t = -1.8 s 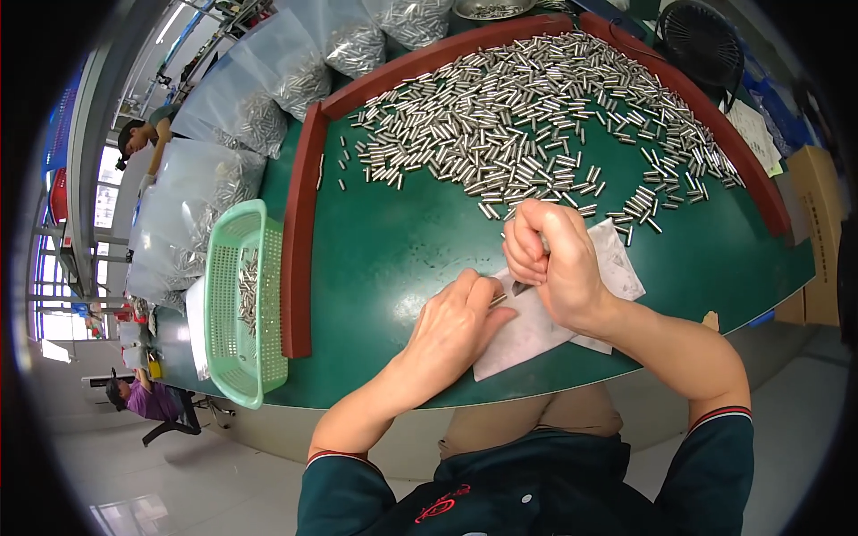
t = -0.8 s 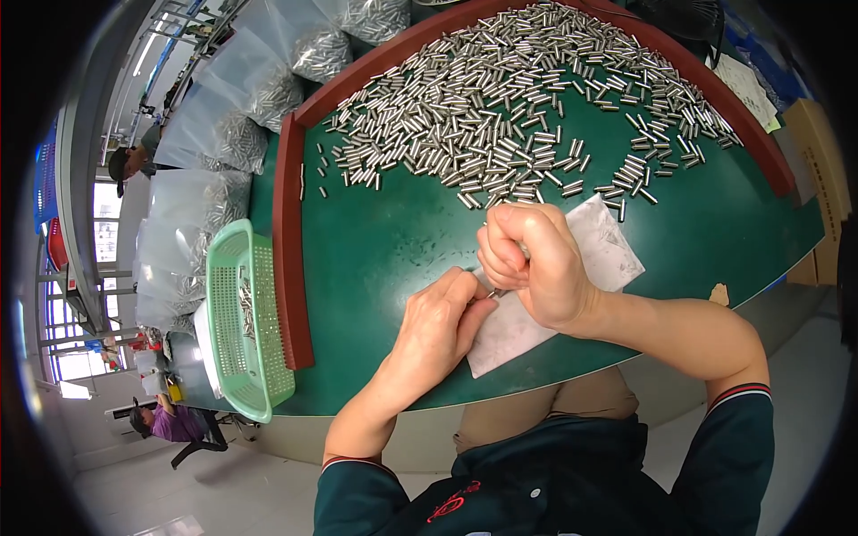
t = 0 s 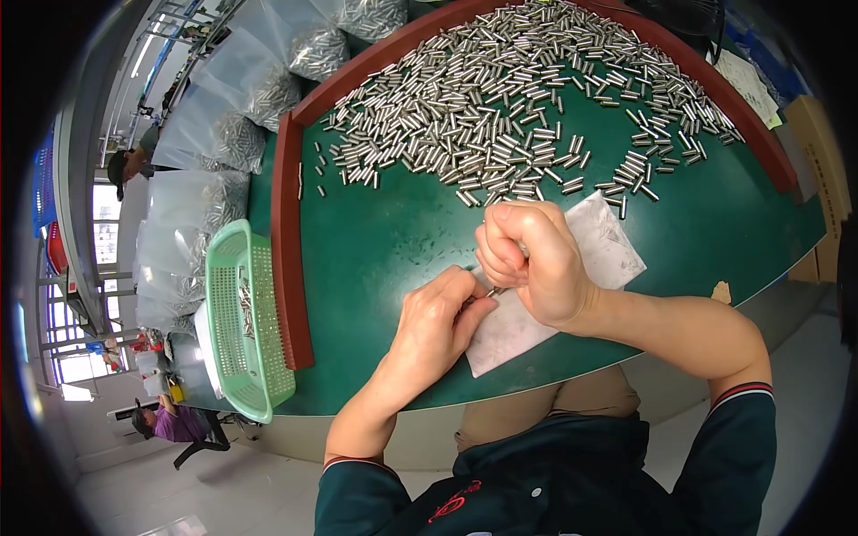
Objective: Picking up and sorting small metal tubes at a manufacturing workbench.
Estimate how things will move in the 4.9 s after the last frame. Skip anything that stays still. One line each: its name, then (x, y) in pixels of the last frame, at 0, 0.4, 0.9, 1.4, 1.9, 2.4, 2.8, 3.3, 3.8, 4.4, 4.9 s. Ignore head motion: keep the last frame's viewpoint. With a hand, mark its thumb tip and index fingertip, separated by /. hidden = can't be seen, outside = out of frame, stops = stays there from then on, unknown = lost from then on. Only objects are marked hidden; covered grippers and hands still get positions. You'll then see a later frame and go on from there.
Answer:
small metal tube: (488, 293) (489, 293) (489, 294) (489, 293) (479, 288) (420, 260) (427, 242) (412, 249) (466, 209) (423, 224) (425, 225)
left hand: (486, 303)/(472, 301) (487, 303)/(475, 301) (487, 304)/(476, 300) (487, 305)/(476, 300) (477, 292)/(471, 289) (411, 243)/(419, 259) (416, 244)/(422, 237) (401, 225)/(421, 233) (452, 221)/(452, 204) (414, 225)/(420, 220) (413, 222)/(427, 216)
right hand: (496, 215)/(525, 261) (498, 214)/(526, 259) (498, 224)/(524, 271) (500, 224)/(526, 271) (500, 232)/(526, 279) (506, 216)/(533, 260) (505, 212)/(530, 256) stops

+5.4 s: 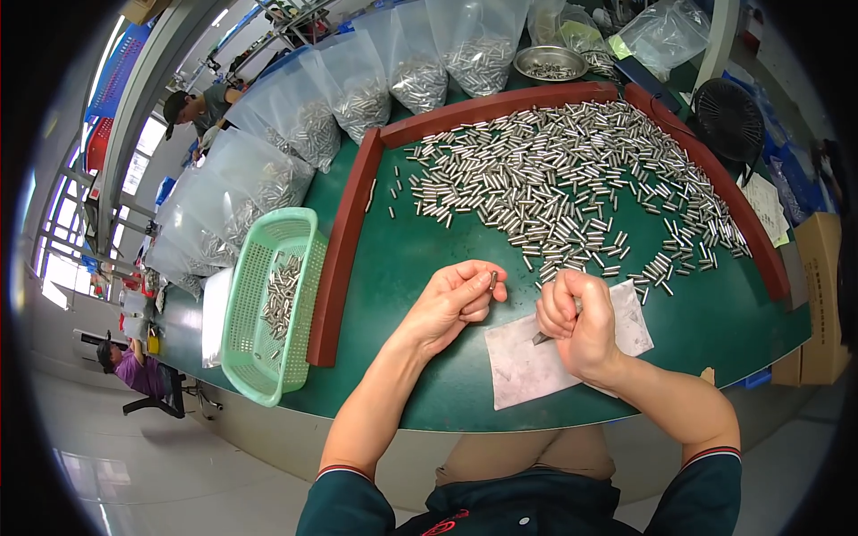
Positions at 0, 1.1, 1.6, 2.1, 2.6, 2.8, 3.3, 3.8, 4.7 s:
small metal tube: (492, 280) (524, 338) (521, 339) (517, 326) (455, 287) hidden hidden hidden hidden
pile of small metal tubes: (558, 176) (558, 176) (558, 176) (558, 176) (558, 176) (558, 176) (558, 176) (581, 183) (565, 183)
left hand: (484, 272)/(497, 274) (517, 344)/(505, 341) (518, 344)/(506, 343) (511, 326)/(508, 327) (449, 259)/(470, 274) (320, 241)/(327, 242) (462, 186)/(456, 152) (623, 125)/(622, 108) (548, 223)/(550, 191)

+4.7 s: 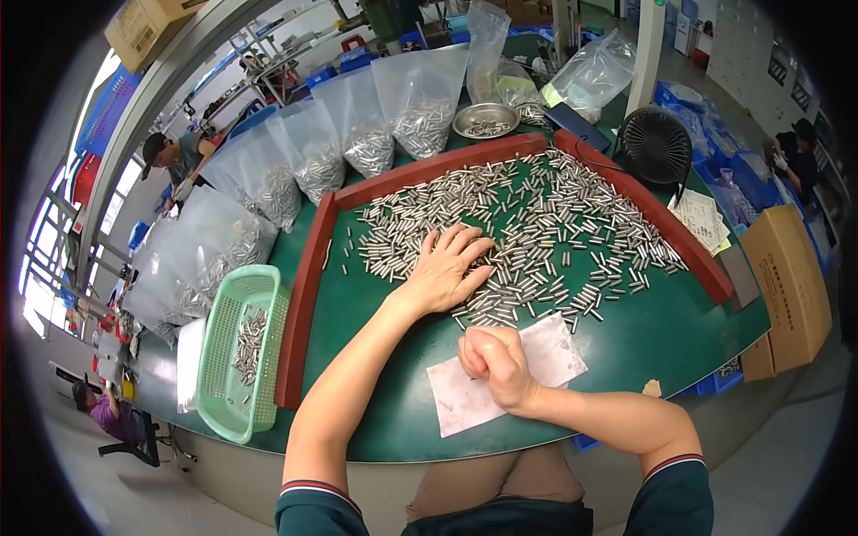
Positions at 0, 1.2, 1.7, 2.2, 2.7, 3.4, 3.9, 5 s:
pile of small metal tubes: (503, 234) (520, 242) (522, 245) (521, 244) (525, 240) (521, 241) (517, 241) (512, 235)
left hand: (484, 273)/(486, 244) (559, 173)/(552, 151) (595, 189)/(562, 154) (595, 178)/(560, 153) (591, 194)/(557, 169) unknown
right hand: (468, 336)/(482, 367) (666, 231)/(680, 228) (667, 230)/(677, 228) (665, 231)/(676, 229) (668, 233)/(679, 230) (651, 239)/(671, 241) (655, 233)/(669, 241) (652, 232)/(665, 239)

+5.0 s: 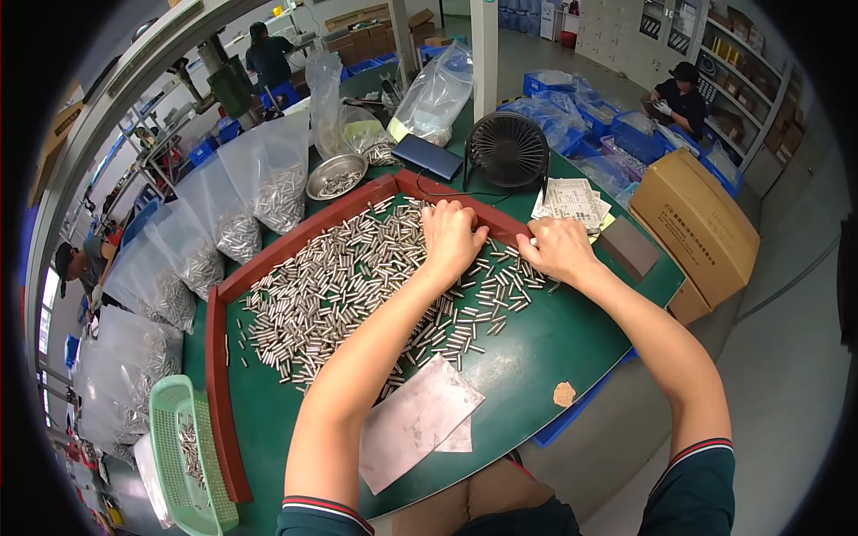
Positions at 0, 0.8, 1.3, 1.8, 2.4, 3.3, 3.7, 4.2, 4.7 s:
metal deburring hand tool: hidden hidden hidden hidden hidden hidden (529, 228) (392, 354) hidden
pile of small metal tubes: (382, 285) (384, 297) (369, 287) (364, 299) (357, 299) (359, 304) (349, 311) (343, 309) (342, 319)
left hand: (478, 229)/(467, 226) (388, 196)/(389, 185) (532, 310)/(541, 290) (397, 309)/(397, 296) (453, 253)/(452, 231) (337, 330)/(334, 315) (341, 394)/(315, 351) (356, 382)/(340, 342) (343, 426)/(317, 382)
right hand: (519, 239)/(536, 240) (524, 239)/(540, 241) (524, 234)/(538, 239) (522, 234)/(537, 240) (522, 235)/(538, 240) (525, 230)/(541, 235) (509, 225)/(525, 223) (372, 327)/(391, 364) (374, 441)/(404, 454)

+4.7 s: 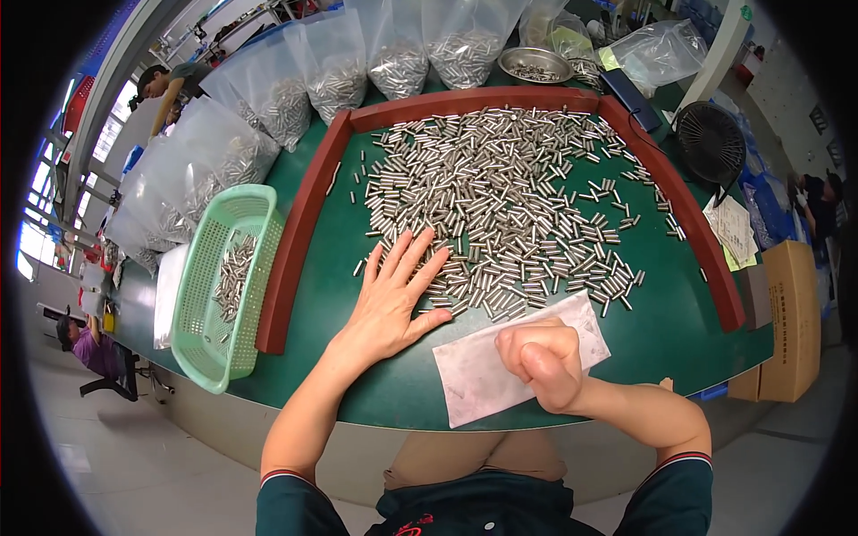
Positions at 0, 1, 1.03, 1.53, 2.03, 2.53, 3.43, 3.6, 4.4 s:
small metal tube: hidden hidden hidden hidden (378, 247) (454, 329) (473, 346) (470, 343) (454, 327)
left hand: (446, 314)/(442, 252) (356, 196)/(367, 177) (357, 198)/(367, 181) (369, 240)/(368, 230) (380, 248)/(371, 250) (449, 331)/(448, 324) (465, 351)/(464, 345) unknown
right hand: (520, 352)/(529, 378) (542, 291)/(536, 315) (542, 293)/(537, 317) (507, 355)/(520, 362) (515, 332)/(520, 364) (520, 292)/(521, 337) (531, 282)/(527, 332) (529, 280)/(525, 333) (534, 284)/(532, 333)

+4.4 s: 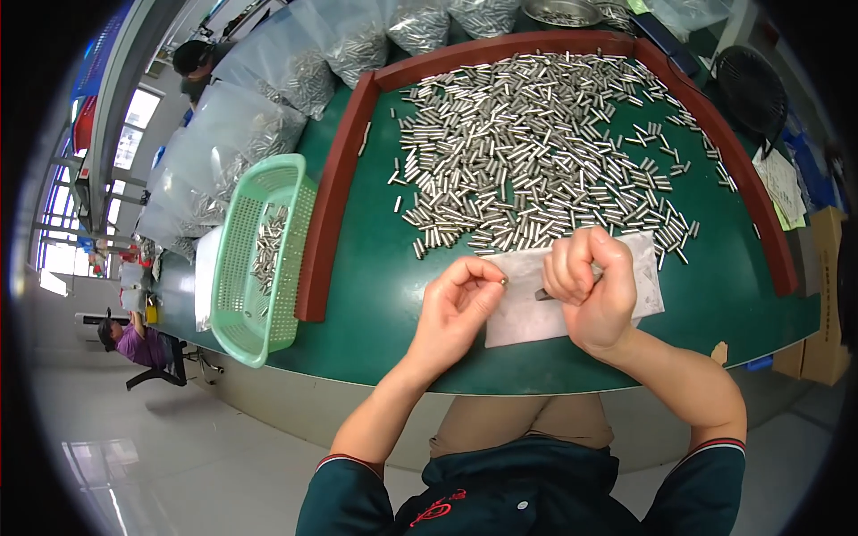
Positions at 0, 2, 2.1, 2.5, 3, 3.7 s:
small metal tube: hidden (418, 231) (417, 231) (419, 230) (421, 230) (521, 298)
left hand: (498, 286)/(496, 281) (414, 241)/(414, 227) (414, 242)/(415, 228) (416, 240)/(417, 226) (416, 239)/(417, 228) (518, 306)/(513, 296)

